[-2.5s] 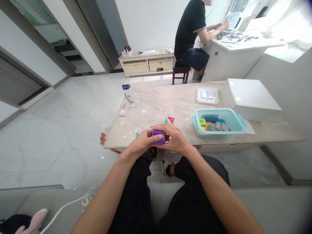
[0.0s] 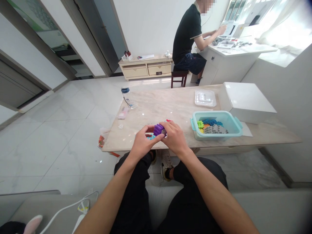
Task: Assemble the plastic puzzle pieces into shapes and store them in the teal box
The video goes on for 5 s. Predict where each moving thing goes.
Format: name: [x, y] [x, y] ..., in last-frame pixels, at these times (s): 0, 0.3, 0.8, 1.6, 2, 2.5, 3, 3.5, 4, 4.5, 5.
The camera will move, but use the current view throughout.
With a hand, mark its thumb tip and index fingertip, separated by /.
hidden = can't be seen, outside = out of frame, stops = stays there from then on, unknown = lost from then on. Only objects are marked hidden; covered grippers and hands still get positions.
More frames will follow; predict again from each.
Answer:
stack of purple square puzzle pieces: [159, 130] [158, 130] [150, 125] [154, 126] [154, 127] [156, 126] [185, 122] [211, 118] [209, 124] stops
left hand: [164, 135]/[157, 128] [164, 135]/[158, 128] [154, 126]/[150, 123] [156, 129]/[153, 124] [156, 129]/[153, 124] [158, 128]/[155, 124] [155, 138]/[153, 135] [154, 154]/[155, 150] [152, 154]/[154, 149] [136, 177]/[133, 162] [128, 184]/[130, 184]
right hand: [160, 134]/[157, 125] [161, 133]/[157, 124] [155, 132]/[155, 123] [156, 130]/[155, 124] [156, 130]/[156, 124] [158, 128]/[158, 124] [186, 123]/[186, 122] [211, 118]/[216, 120] [212, 121]/[217, 121] [194, 178]/[198, 169] [192, 191]/[189, 191]

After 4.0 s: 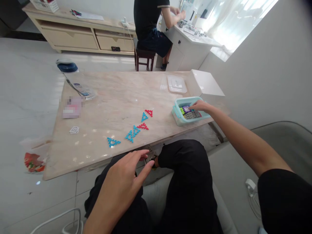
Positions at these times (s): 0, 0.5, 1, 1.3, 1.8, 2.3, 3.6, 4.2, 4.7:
blue triangular puzzle piece: [136, 131] [136, 131] [136, 131] [136, 131] [136, 131] [136, 131] [136, 131] [129, 135] [120, 124]
left hand: [151, 162]/[149, 153] [137, 201]/[126, 184] [133, 222]/[133, 218] outside outside outside [153, 215]/[157, 216] [146, 220]/[150, 222] [114, 153]/[107, 143]
right hand: [189, 107]/[192, 107] [196, 166]/[196, 156] [202, 182]/[197, 182] [201, 216]/[201, 221] [197, 220]/[194, 218] outside [135, 142]/[130, 131] [130, 141]/[129, 136] [123, 128]/[123, 120]

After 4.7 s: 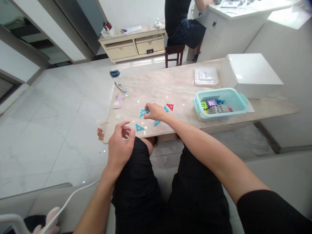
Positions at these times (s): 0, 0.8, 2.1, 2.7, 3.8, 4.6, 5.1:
blue triangular puzzle piece: [144, 113] [143, 114] [148, 110] [152, 112] [154, 108] stops
blue triangular puzzle piece: [157, 123] [154, 125] [151, 124] [161, 111] hidden hidden hidden
left hand: [133, 130]/[130, 124] [142, 114]/[142, 112] [146, 111]/[146, 109] [150, 111]/[149, 109] [158, 108]/[157, 108] [157, 111]/[157, 107] [157, 109]/[155, 106]
right hand: [145, 116]/[146, 110] [155, 122]/[156, 118] [153, 125]/[151, 122] [162, 115]/[161, 110] [156, 112]/[157, 109] stops

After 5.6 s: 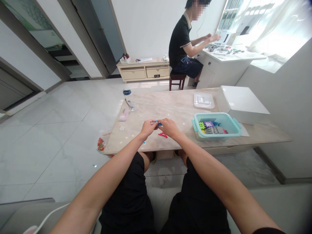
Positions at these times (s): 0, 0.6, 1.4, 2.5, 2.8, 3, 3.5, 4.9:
blue triangular puzzle piece: [166, 127] [166, 127] [165, 127] [166, 120] [166, 118] [165, 118] [160, 123] hidden
left hand: [161, 122]/[159, 123] [153, 123]/[152, 121] [154, 127]/[152, 123] [156, 126]/[153, 124] [155, 126]/[153, 123] [154, 126]/[153, 123] [154, 125]/[153, 122] [158, 126]/[158, 124]
right hand: [158, 127]/[158, 124] [172, 126]/[170, 125] [166, 130]/[166, 128] unknown

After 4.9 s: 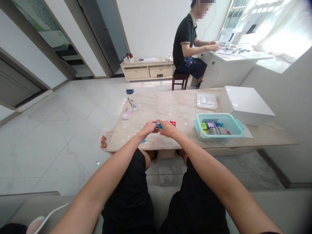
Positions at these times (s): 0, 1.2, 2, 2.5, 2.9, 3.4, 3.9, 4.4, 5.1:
blue triangular puzzle piece: [159, 125] [163, 122] [161, 122] [161, 123] [160, 121] [160, 121] [151, 112] [139, 112] [136, 114]
left hand: [160, 125]/[160, 123] [167, 131]/[165, 115] [164, 131]/[164, 117] [165, 131]/[163, 117] [164, 128]/[162, 115] [164, 128]/[162, 115] [157, 118]/[152, 109] [145, 113]/[141, 110] [142, 113]/[138, 112]
right hand: [157, 130]/[155, 123] [159, 123]/[159, 125] [158, 122]/[159, 126] [157, 123]/[158, 127] [160, 116]/[156, 121] [160, 116]/[156, 121] [161, 119]/[159, 125] [144, 143]/[143, 137] [147, 142]/[145, 139]

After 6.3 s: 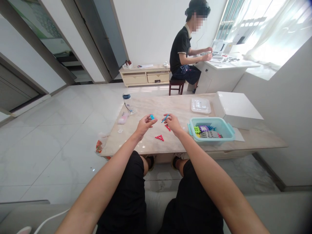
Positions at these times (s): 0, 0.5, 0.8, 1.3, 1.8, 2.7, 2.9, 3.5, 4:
blue triangular puzzle piece: [152, 118] [154, 121] [154, 120] [154, 119] [154, 118] [154, 120] [155, 121] [157, 122] [158, 123]
left hand: [158, 120]/[154, 115] [159, 124]/[157, 119] [158, 124]/[156, 118] [158, 124]/[154, 115] [158, 124]/[154, 115] [160, 125]/[155, 117] [161, 127]/[156, 118] [162, 129]/[158, 117] [163, 131]/[159, 118]
right hand: [165, 119]/[164, 116] [164, 120]/[161, 116] [162, 118]/[162, 117] [158, 121]/[159, 119] [157, 121]/[157, 119] [157, 119]/[156, 121] [155, 120]/[155, 124] [156, 122]/[156, 126] [155, 123]/[153, 126]

